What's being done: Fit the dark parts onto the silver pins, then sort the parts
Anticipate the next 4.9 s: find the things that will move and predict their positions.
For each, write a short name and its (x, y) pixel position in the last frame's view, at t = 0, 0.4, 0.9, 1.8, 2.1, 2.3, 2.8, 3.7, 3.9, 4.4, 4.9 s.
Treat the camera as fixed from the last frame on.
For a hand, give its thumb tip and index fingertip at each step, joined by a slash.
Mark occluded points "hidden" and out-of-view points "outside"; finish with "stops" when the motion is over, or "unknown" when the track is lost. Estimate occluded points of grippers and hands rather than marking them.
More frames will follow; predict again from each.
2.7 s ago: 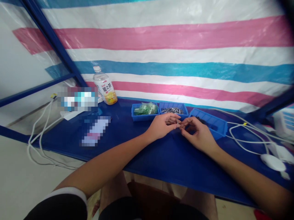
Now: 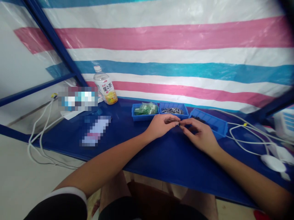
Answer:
silver pin with dark part: (179, 125) (179, 124) (180, 121) (169, 124) (169, 124) (169, 124) (171, 124) (182, 122) (182, 124) (180, 124) (178, 123)
left hand: (179, 124)/(181, 121) (179, 127)/(174, 121) (181, 125)/(176, 118) (176, 114)/(175, 108) (174, 112)/(174, 110) (174, 112)/(174, 111) (174, 113)/(175, 112) (181, 123)/(180, 122) (180, 124)/(181, 124) (180, 124)/(182, 120) (178, 125)/(177, 121)
right hand: (182, 128)/(180, 124) (182, 127)/(180, 123) (181, 126)/(180, 127) (175, 136)/(169, 128) (175, 135)/(164, 129) (175, 134)/(166, 130) (177, 131)/(171, 129) (185, 125)/(185, 119) (183, 126)/(182, 119) (183, 126)/(182, 125) (182, 127)/(179, 125)

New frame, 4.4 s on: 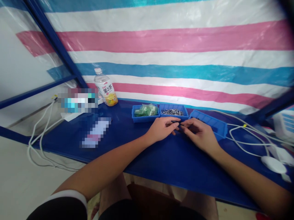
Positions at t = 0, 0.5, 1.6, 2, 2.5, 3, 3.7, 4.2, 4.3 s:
left hand: (180, 125)/(182, 121) (178, 126)/(177, 122) (180, 128)/(178, 123) (180, 126)/(178, 121) (181, 128)/(183, 123) (176, 127)/(178, 118) (178, 129)/(177, 122) (174, 129)/(177, 124) (174, 130)/(177, 124)

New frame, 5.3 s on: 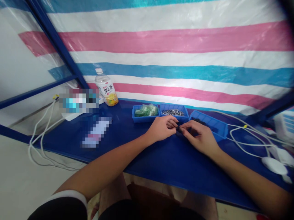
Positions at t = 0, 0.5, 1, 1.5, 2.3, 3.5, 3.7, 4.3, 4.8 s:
silver pin with dark part: (178, 128) (180, 129) (192, 121) hidden hidden hidden hidden hidden hidden
silver pin with dark part: hidden hidden (176, 134) (176, 134) (174, 128) (179, 127) (177, 127) (180, 127) (183, 129)
left hand: (175, 130)/(179, 124) (180, 128)/(179, 116) (174, 127)/(179, 116) (174, 126)/(179, 119) (172, 130)/(179, 123) (178, 126)/(184, 123) (176, 124)/(182, 122) (177, 130)/(179, 126) (183, 132)/(181, 121)
right hand: (182, 130)/(180, 130) (180, 131)/(178, 132) (195, 117)/(193, 124) (187, 138)/(187, 135) (179, 133)/(172, 131) (183, 130)/(178, 129) (182, 131)/(175, 128) (183, 131)/(181, 130) (182, 131)/(183, 126)

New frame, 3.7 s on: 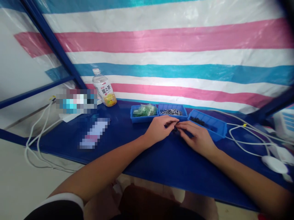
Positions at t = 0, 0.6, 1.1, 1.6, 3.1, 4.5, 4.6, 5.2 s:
silver pin with dark part: (176, 126) (178, 127) (181, 129) (180, 126) (179, 126) (178, 125) (180, 124) (182, 126)
left hand: (175, 123)/(180, 122) (176, 129)/(178, 125) (182, 132)/(179, 120) (179, 127)/(183, 122) (180, 121)/(177, 119) (176, 120)/(177, 122) (178, 123)/(179, 123) (179, 131)/(184, 126)
right hand: (180, 131)/(173, 128) (182, 130)/(180, 129) (181, 131)/(181, 125) (182, 128)/(181, 127) (180, 129)/(180, 130) (183, 131)/(181, 129) (183, 130)/(183, 126) (183, 129)/(182, 124)

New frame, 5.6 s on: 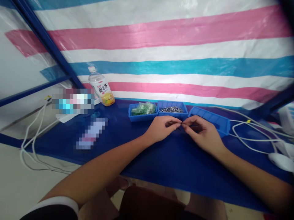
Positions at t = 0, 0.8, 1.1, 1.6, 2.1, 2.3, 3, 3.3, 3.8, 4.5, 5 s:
silver pin with dark part: (181, 124) (180, 123) (180, 125) (178, 124) (179, 125) (181, 127) (190, 118) hidden hidden hidden hidden
silver pin with dark part: hidden hidden hidden hidden hidden hidden (173, 126) (173, 125) (180, 126) stops
left hand: (179, 126)/(182, 123) (180, 124)/(181, 117) (180, 126)/(184, 122) (176, 125)/(178, 123) (179, 126)/(178, 123) (181, 126)/(180, 122) (173, 129)/(178, 127) (171, 128)/(176, 127) (177, 126)/(181, 124) (180, 125)/(181, 122) (178, 126)/(181, 122)
right hand: (183, 126)/(183, 125) (184, 128)/(181, 123) (183, 127)/(182, 126) (183, 127)/(181, 123) (181, 128)/(179, 125) (181, 128)/(179, 129) (189, 117)/(186, 125) (188, 119)/(186, 126) (180, 129)/(181, 128) (184, 126)/(182, 124) (181, 127)/(179, 126)

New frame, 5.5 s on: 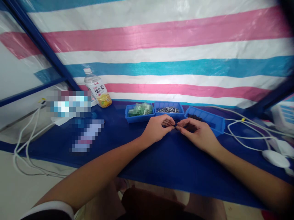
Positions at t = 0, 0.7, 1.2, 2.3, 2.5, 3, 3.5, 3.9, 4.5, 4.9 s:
silver pin with dark part: (175, 126) (178, 124) (177, 125) (176, 125) (178, 125) (188, 117) hidden hidden hidden hidden
silver pin with dark part: hidden hidden hidden hidden hidden hidden hidden (169, 123) (178, 126) (179, 123)
left hand: (173, 128)/(175, 124) (176, 126)/(179, 124) (176, 126)/(179, 120) (175, 126)/(176, 118) (177, 125)/(176, 116) (171, 129)/(175, 121) (168, 127)/(176, 122) (169, 123)/(177, 117) (177, 128)/(178, 121) (177, 125)/(179, 120)
right hand: (178, 127)/(178, 126) (181, 127)/(179, 124) (179, 128)/(177, 126) (178, 128)/(176, 128) (179, 125)/(177, 127) (188, 115)/(186, 123) (184, 120)/(183, 128) (181, 123)/(180, 124) (178, 130)/(180, 127) (181, 126)/(180, 124)

